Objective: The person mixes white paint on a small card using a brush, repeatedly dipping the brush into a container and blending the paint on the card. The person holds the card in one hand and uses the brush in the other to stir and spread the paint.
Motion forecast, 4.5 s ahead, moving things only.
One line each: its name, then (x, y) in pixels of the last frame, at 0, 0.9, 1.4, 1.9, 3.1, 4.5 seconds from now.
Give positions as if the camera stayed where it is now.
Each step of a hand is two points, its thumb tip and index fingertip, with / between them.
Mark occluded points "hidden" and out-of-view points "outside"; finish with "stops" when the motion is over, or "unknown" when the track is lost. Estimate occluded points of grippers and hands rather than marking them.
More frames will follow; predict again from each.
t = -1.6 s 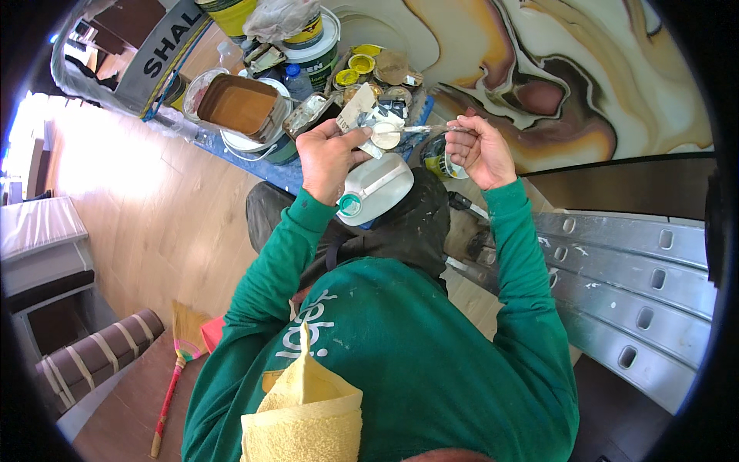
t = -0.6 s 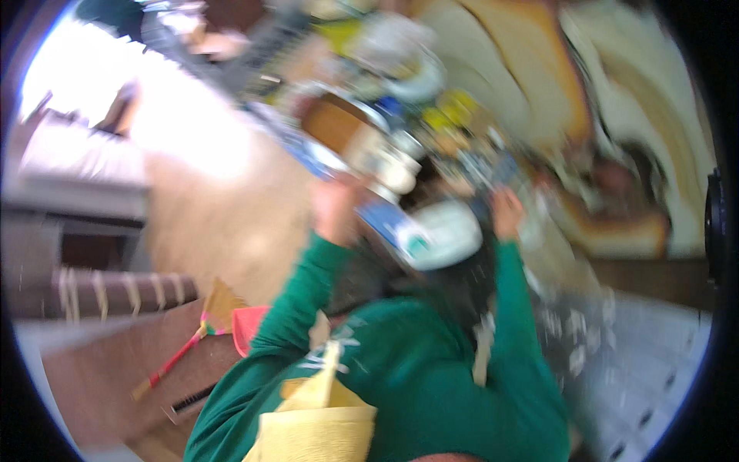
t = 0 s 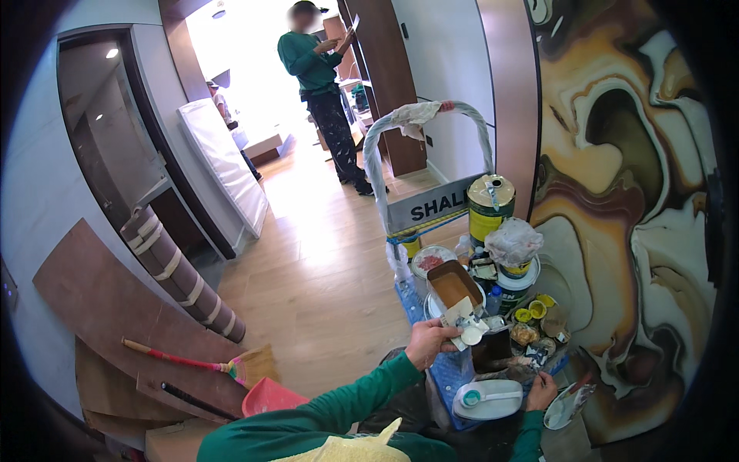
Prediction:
paint-stained card: (463, 322) (461, 325) (469, 326) (474, 329) (514, 357) (519, 358)
small round cap of white paint: (471, 335) (469, 339) (478, 339) (482, 344) (519, 374) (523, 377)
thin paint-crusted artist brush: (536, 368) (544, 375) (537, 382) (542, 381) (547, 396) (552, 384)
left hand: (459, 328)/(460, 322) (456, 331)/(459, 323) (467, 330)/(469, 323) (471, 335)/(474, 328) (511, 363)/(515, 352) (518, 365)/(518, 357)
right hand: (539, 377)/(541, 372) (542, 379)/(544, 374) (535, 383)/(537, 378) (540, 382)/(542, 375) (553, 398)/(548, 392) (585, 386)/(573, 387)

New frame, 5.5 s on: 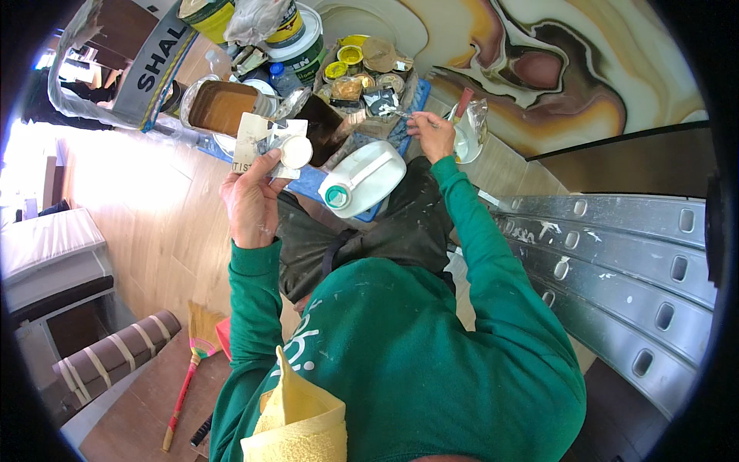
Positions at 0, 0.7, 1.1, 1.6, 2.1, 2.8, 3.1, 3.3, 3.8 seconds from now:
paint-stained card: (269, 146) (264, 150) (260, 152) (258, 148) (303, 83) (333, 72) (332, 78) (321, 83) (307, 76)
small round cap of white paint: (296, 151) (290, 156) (285, 158) (284, 154) (329, 98) (359, 89) (357, 96) (345, 100) (334, 90)
thin paint-crusted artist brush: (412, 118) (416, 118) (417, 119) (448, 126) (507, 158) hidden hidden hidden hidden
left hand: (270, 153)/(268, 141) (266, 157)/(264, 145) (261, 160)/(260, 148) (260, 157)/(259, 146) (304, 93)/(300, 77) (330, 78)/(331, 67) (332, 86)/(334, 73) (319, 90)/(322, 78) (309, 85)/(308, 72)
right hand: (418, 115)/(411, 116) (414, 120)/(412, 116) (414, 122)/(411, 117) (458, 127)/(453, 124) (510, 144)/(495, 158) (455, 159)/(458, 158) stops

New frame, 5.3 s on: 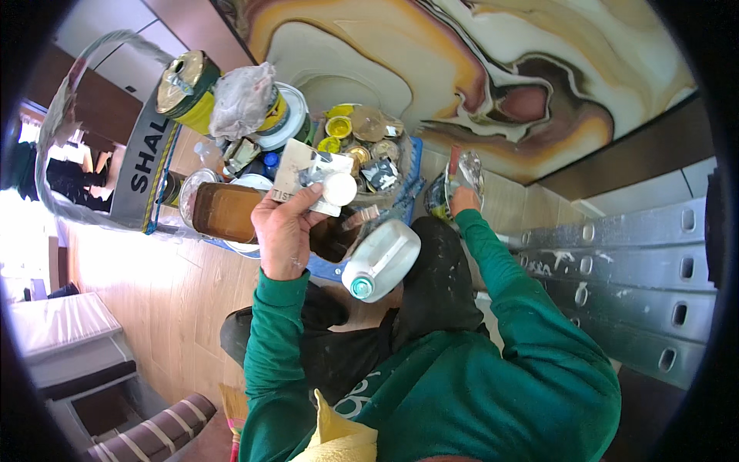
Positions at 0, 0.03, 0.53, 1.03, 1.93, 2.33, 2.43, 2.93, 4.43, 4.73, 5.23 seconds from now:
paint-stained card: (312, 178) (312, 178) (348, 166) (413, 137) (474, 134) (468, 127) (467, 128) (468, 129) (452, 124) (413, 120) (402, 132)
small round cap of white paint: (339, 188) (339, 189) (372, 183) (425, 153) (485, 156) (479, 149) (481, 150) (478, 152) (466, 144) (411, 125) (412, 144)
thin paint-crusted artist brush: hidden hidden hidden (540, 234) (588, 256) (596, 264) (598, 265) hidden (571, 269) (537, 237) (482, 191)
paintbrush with blue and yellow handle: hidden hidden (474, 199) (507, 204) (541, 192) (546, 189) (549, 188) (535, 197) (526, 194) (493, 208) hidden
left hand: (312, 187)/(309, 170) (312, 187)/(309, 170) (351, 177)/(346, 160) (415, 142)/(409, 135) (477, 141)/(470, 132) (472, 135)/(466, 126) (473, 136)/(467, 127) (471, 136)/(465, 128) (452, 131)/(446, 123) (407, 120)/(410, 116) (403, 138)/(397, 124)
right hand: (454, 197)/(457, 196) (455, 199)/(457, 198) (485, 212)/(487, 213) (528, 223)/(527, 220) (579, 229)/(576, 217) (589, 235)/(589, 219) (589, 235)/(590, 218) (572, 243)/(580, 229) (568, 230)/(561, 222) (512, 222)/(513, 219) (464, 189)/(469, 182)

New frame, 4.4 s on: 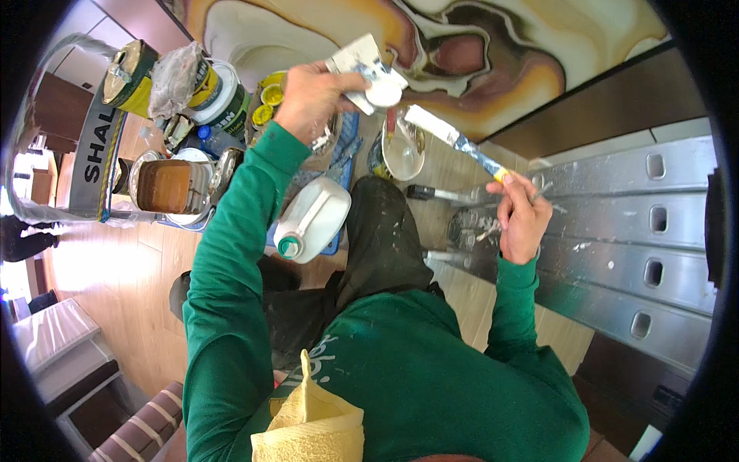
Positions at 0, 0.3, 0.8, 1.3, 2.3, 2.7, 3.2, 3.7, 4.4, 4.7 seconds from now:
paint-stained card: (365, 73) (325, 74) (318, 88) (311, 109) (288, 146) (285, 146) (287, 146) (288, 145) (276, 143) (274, 142)
small round cap of white paint: (382, 91) (323, 79) (326, 97) (328, 116) (292, 149) (294, 151) (302, 158) (293, 155) (286, 154) (283, 154)
thin paint-crusted artist brush: (516, 219) (475, 186) (414, 143) (378, 122) (378, 126) (346, 140) stops
paintbrush with blue and yellow handle: (457, 141) (430, 161) hidden hidden hidden hidden hidden hidden hidden hidden
left hand: (363, 80)/(361, 73) (316, 74)/(323, 71) (317, 94)/(314, 81) (309, 117)/(307, 107) (267, 149)/(280, 143) (270, 151)/(280, 149) (271, 148)/(283, 145) (268, 149)/(282, 140) (291, 171)/(281, 134) (291, 172)/(275, 127)
right hand: (509, 177)/(501, 169) (452, 174)/(454, 172) (394, 141)/(401, 135) (344, 113)/(345, 111) (417, 63)/(377, 105) (333, 138)/(332, 136) (341, 135)/(338, 134) (334, 138)/(329, 134) (339, 137)/(333, 135) (340, 131)/(336, 129)

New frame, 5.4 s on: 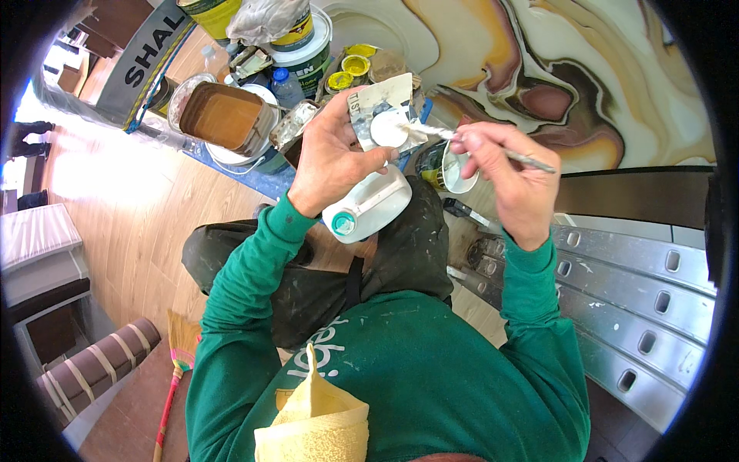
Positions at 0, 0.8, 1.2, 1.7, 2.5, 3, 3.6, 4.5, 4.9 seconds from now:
paint-stained card: (385, 113) (385, 112) (384, 111) (383, 112) (388, 121) (385, 118) (386, 119) (377, 130) (376, 125)
thin paint-crusted artist brush: (476, 144) (481, 140) (481, 153) (472, 151) (486, 151) (489, 146) (478, 127) (472, 126) (474, 136)
left hand: (394, 151)/(381, 92) (392, 147)/(378, 91) (395, 148)/(381, 93) (395, 146)/(381, 93) (375, 127)/(383, 106) (382, 144)/(381, 105) (392, 150)/(388, 101) (361, 107)/(374, 106) (366, 121)/(372, 107)
right hand: (478, 139)/(467, 135) (479, 135)/(467, 134) (473, 140)/(463, 137) (474, 141)/(461, 137) (482, 143)/(470, 138) (491, 138)/(478, 133) (477, 119)/(464, 120) (466, 121)/(457, 122) (468, 129)/(459, 129)

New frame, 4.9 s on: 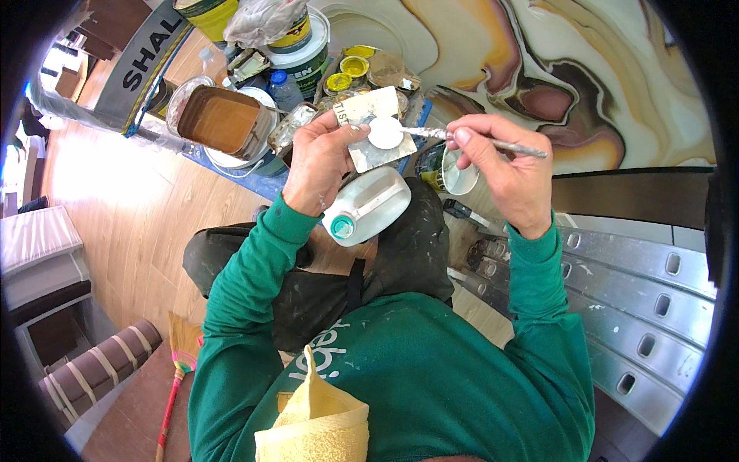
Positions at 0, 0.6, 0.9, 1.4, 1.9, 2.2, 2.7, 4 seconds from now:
small round cap of white paint: (385, 133) (384, 123) (376, 130) (377, 124) (372, 136) (364, 145) (365, 139) (373, 133)
thin paint-crusted artist brush: (473, 140) (471, 151) (465, 152) (468, 146) (453, 144) (445, 141) (449, 140) (465, 147)
left hand: (364, 125)/(370, 110) (378, 145)/(366, 99) (385, 148)/(368, 101) (382, 144)/(369, 106) (355, 111)/(367, 103) (332, 100)/(363, 107) (326, 102)/(353, 109) (360, 143)/(359, 107)
right hand: (467, 133)/(458, 133) (463, 146)/(452, 137) (461, 147)/(449, 141) (460, 134)/(448, 128) (446, 138)/(433, 135) (438, 137)/(425, 134) (446, 136)/(432, 132) (452, 140)/(439, 135)

